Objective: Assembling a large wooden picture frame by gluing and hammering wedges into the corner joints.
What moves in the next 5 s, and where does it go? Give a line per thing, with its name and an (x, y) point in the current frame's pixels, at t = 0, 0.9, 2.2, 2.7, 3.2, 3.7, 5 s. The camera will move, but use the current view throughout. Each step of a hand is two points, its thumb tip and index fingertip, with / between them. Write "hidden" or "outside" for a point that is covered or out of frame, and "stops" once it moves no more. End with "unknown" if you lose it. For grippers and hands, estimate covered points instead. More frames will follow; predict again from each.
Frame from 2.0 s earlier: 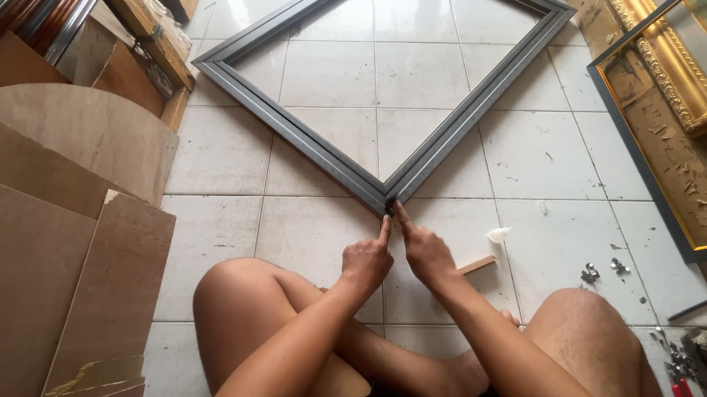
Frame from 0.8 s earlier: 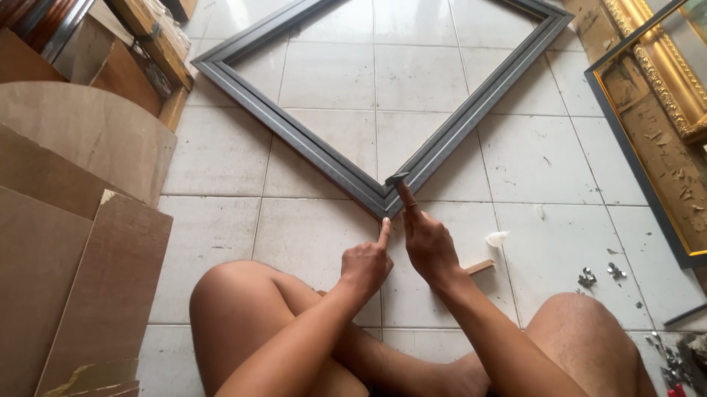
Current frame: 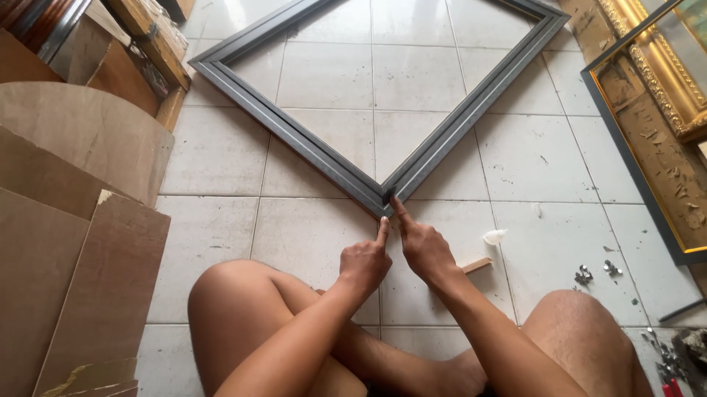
hammer with wooden handle: (404, 221) (435, 261) (425, 265) stops
small metal wedge: hidden hidden (595, 263) (509, 229) (416, 192) (387, 203) (388, 203)
left hand: (379, 255)/(384, 221) (391, 247)/(386, 208) (388, 242)/(387, 207) (382, 234)/(371, 201) (375, 231)/(370, 197) stops
right hand: (403, 226)/(392, 196) (426, 240)/(440, 240) (590, 277)/(585, 272) (585, 236)/(586, 238) (417, 197)/(414, 193) (388, 208)/(387, 204) (390, 206)/(389, 203)

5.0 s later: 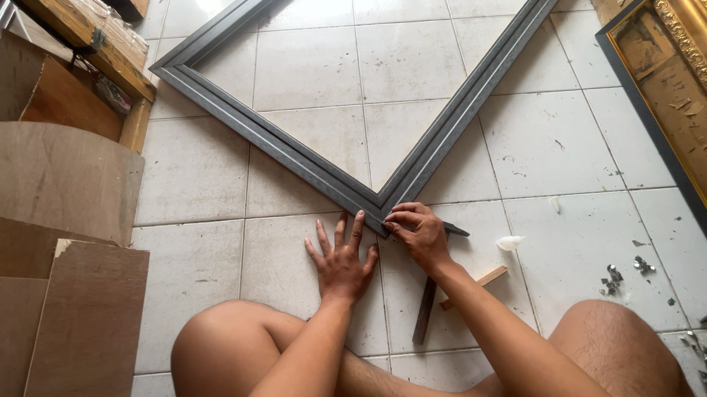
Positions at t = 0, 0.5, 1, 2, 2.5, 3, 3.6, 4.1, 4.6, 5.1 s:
hammer with wooden handle: (430, 287) (430, 287) (430, 287) (430, 287) (436, 270) (435, 242) (414, 251) (410, 243) (413, 231) (420, 231)
left hand: (372, 251)/(364, 214) (371, 251)/(363, 214) (371, 251)/(363, 214) (372, 249)/(361, 214) (371, 280)/(362, 246) (380, 287)/(385, 242) (388, 281)/(387, 236) (383, 278)/(386, 237) stops
right hand: (386, 222)/(385, 218) (386, 222)/(384, 211) (387, 221)/(384, 216) (408, 223)/(404, 213) (422, 257)/(427, 255) (429, 258)/(433, 241) (418, 264)/(401, 231) (415, 256)/(399, 222) (415, 248)/(401, 211) (415, 247)/(406, 212)

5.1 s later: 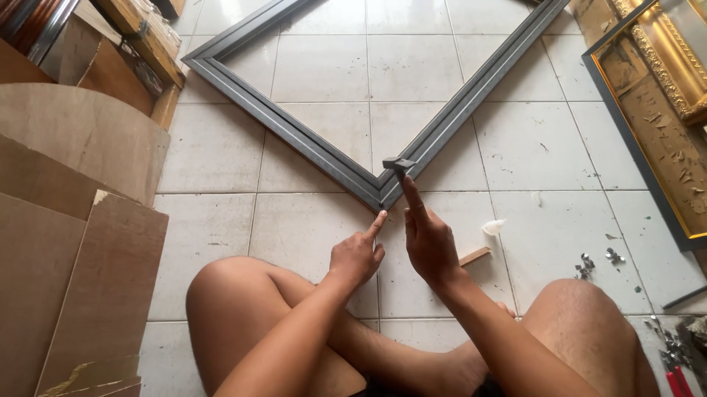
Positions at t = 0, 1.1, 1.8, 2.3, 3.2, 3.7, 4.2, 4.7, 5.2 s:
hammer with wooden handle: (413, 198) (401, 220) (407, 210) (433, 240) (423, 252) stops
small wooden block: (473, 257) (473, 257) (473, 257) (473, 257) (442, 261) (437, 216) (399, 132) (373, 152) (372, 155)
left hand: (378, 247)/(383, 212) (377, 245)/(383, 213) (376, 245)/(383, 212) (379, 247)/(385, 214) (373, 247)/(372, 247) (339, 172)/(326, 170) (362, 167)/(315, 156) (361, 169)/(325, 156) (361, 169)/(326, 155)
right hand: (409, 212)/(402, 179) (406, 232)/(390, 202) (406, 222)/(396, 188) (426, 225)/(426, 221) (448, 273)/(450, 265) (436, 203)/(437, 207) (413, 125)/(406, 126) (380, 145)/(378, 159) (375, 158)/(372, 166)

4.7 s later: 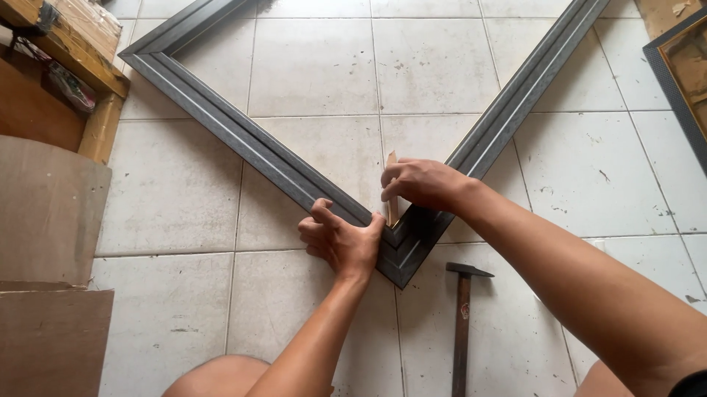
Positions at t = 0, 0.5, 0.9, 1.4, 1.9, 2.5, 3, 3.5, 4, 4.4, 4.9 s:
small white glue bottle: (549, 295) (549, 295) (549, 295) (549, 295) (549, 295) (548, 266) (427, 249) (423, 255) stops
left hand: (377, 219)/(330, 205) (378, 220)/(330, 205) (377, 220)/(330, 205) (376, 215)/(320, 203) (453, 301)/(464, 289) (361, 220)/(346, 199) (382, 234)/(335, 182) stops
right hand: (401, 185)/(398, 202) (395, 203)/(391, 213) (395, 209)/(394, 216) (408, 201)/(389, 200) (640, 289)/(642, 265) (540, 265)/(543, 260) (424, 263)/(427, 244) (419, 262)/(423, 247) (416, 262)/(421, 250) (412, 265)/(419, 255) (410, 266)/(418, 258)

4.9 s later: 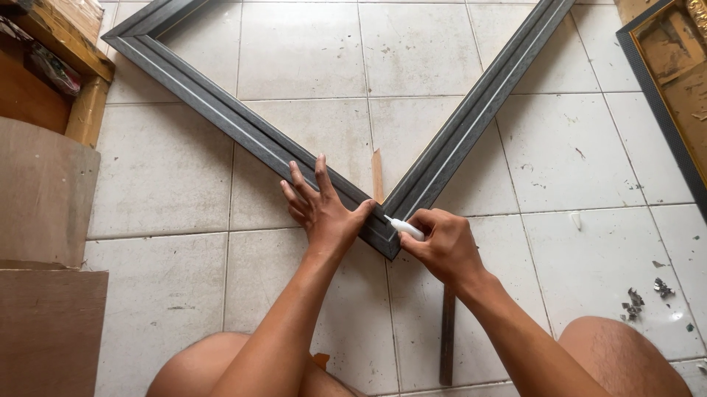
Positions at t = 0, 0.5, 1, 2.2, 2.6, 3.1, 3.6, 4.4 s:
small white glue bottle: (407, 228) (406, 229) (505, 202) (504, 208) stops
left hand: (372, 207)/(321, 155) (372, 207)/(320, 155) (342, 186)/(292, 162) (355, 208)/(347, 232) (355, 207)/(341, 238) (362, 218)/(349, 245) (353, 211)/(345, 235) (586, 307)/(585, 289)
right hand: (397, 236)/(405, 228) (398, 237)/(405, 232) (493, 208)/(511, 196) (410, 204)/(415, 228) (415, 204)/(430, 230) (381, 214)/(387, 206) (433, 156)/(431, 190) (653, 311)/(650, 302)

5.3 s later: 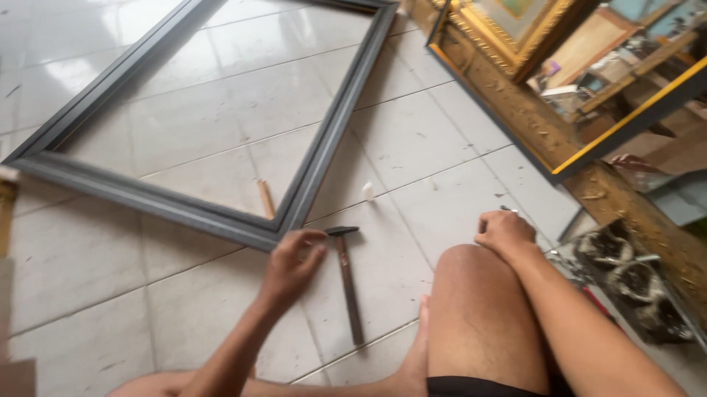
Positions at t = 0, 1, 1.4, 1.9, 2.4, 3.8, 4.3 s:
hammer with wooden handle: (349, 282) (349, 282) (349, 282) (349, 282) (349, 282) (291, 235) (290, 241)
small metal wedge: hidden (297, 206) (287, 205) (265, 219) (265, 219) (265, 227) hidden
left hand: (320, 247)/(323, 235) (249, 231)/(252, 255) (255, 234)/(251, 254) (276, 243)/(247, 252) (276, 243)/(248, 253) (284, 255)/(221, 259) (284, 255)/(221, 259)
right hand: (477, 236)/(476, 235) (300, 208)/(306, 206) (290, 212)/(289, 202) (272, 219)/(262, 203) (272, 220)/(263, 197) (302, 254)/(283, 225) (295, 255)/(276, 229)

